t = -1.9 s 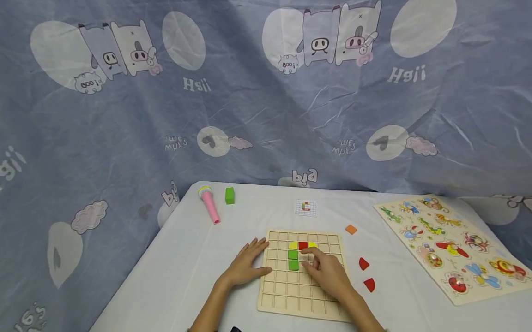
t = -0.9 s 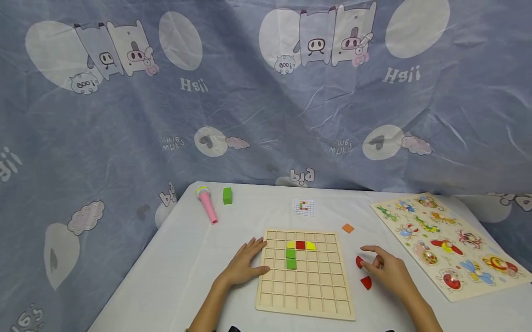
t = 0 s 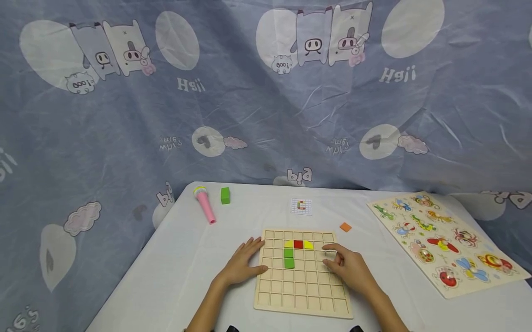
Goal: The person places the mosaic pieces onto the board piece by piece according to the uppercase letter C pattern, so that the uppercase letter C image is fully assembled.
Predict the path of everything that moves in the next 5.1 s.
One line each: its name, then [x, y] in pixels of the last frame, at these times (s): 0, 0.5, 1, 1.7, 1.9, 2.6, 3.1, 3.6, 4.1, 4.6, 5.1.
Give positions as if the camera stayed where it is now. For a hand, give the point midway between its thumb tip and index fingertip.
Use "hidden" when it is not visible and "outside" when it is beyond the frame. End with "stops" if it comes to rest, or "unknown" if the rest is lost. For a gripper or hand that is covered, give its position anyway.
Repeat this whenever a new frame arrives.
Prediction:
red quarter-circle mosaic piece: [357, 261] [357, 261] [357, 261] [358, 261] [357, 259] [336, 260] [300, 269] [292, 273] stops
right hand: [329, 256] [301, 259] [305, 259] [359, 261] [363, 261] [342, 263] [307, 272] [297, 276] stops

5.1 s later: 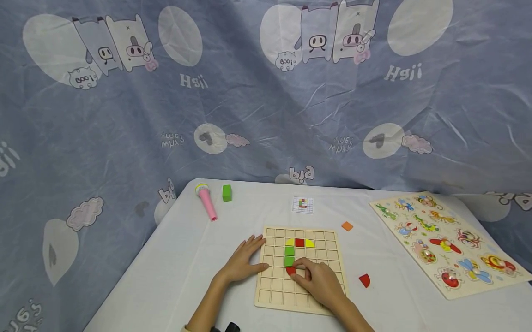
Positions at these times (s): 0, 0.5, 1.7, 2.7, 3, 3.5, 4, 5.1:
orange square mosaic piece: [347, 226] [347, 226] [347, 226] [347, 226] [347, 226] [347, 226] [346, 227] [330, 237]
right hand: [297, 272] [297, 273] [298, 273] [299, 270] [323, 249] [358, 226] [356, 230] [340, 240]

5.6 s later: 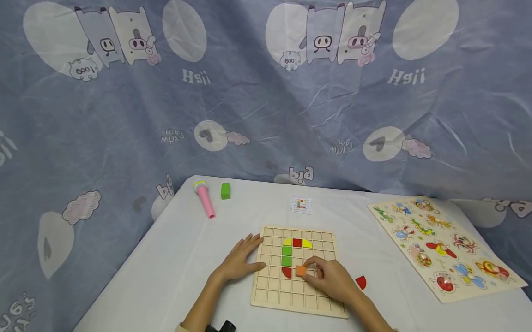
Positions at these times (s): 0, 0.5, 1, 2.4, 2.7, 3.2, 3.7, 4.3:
red quarter-circle mosaic piece: [361, 281] [361, 281] [361, 281] [361, 278] [337, 273] [315, 276] [311, 274] [310, 275]
right hand: [309, 272] [307, 275] [313, 271] [362, 280] [339, 275] [316, 278] stops

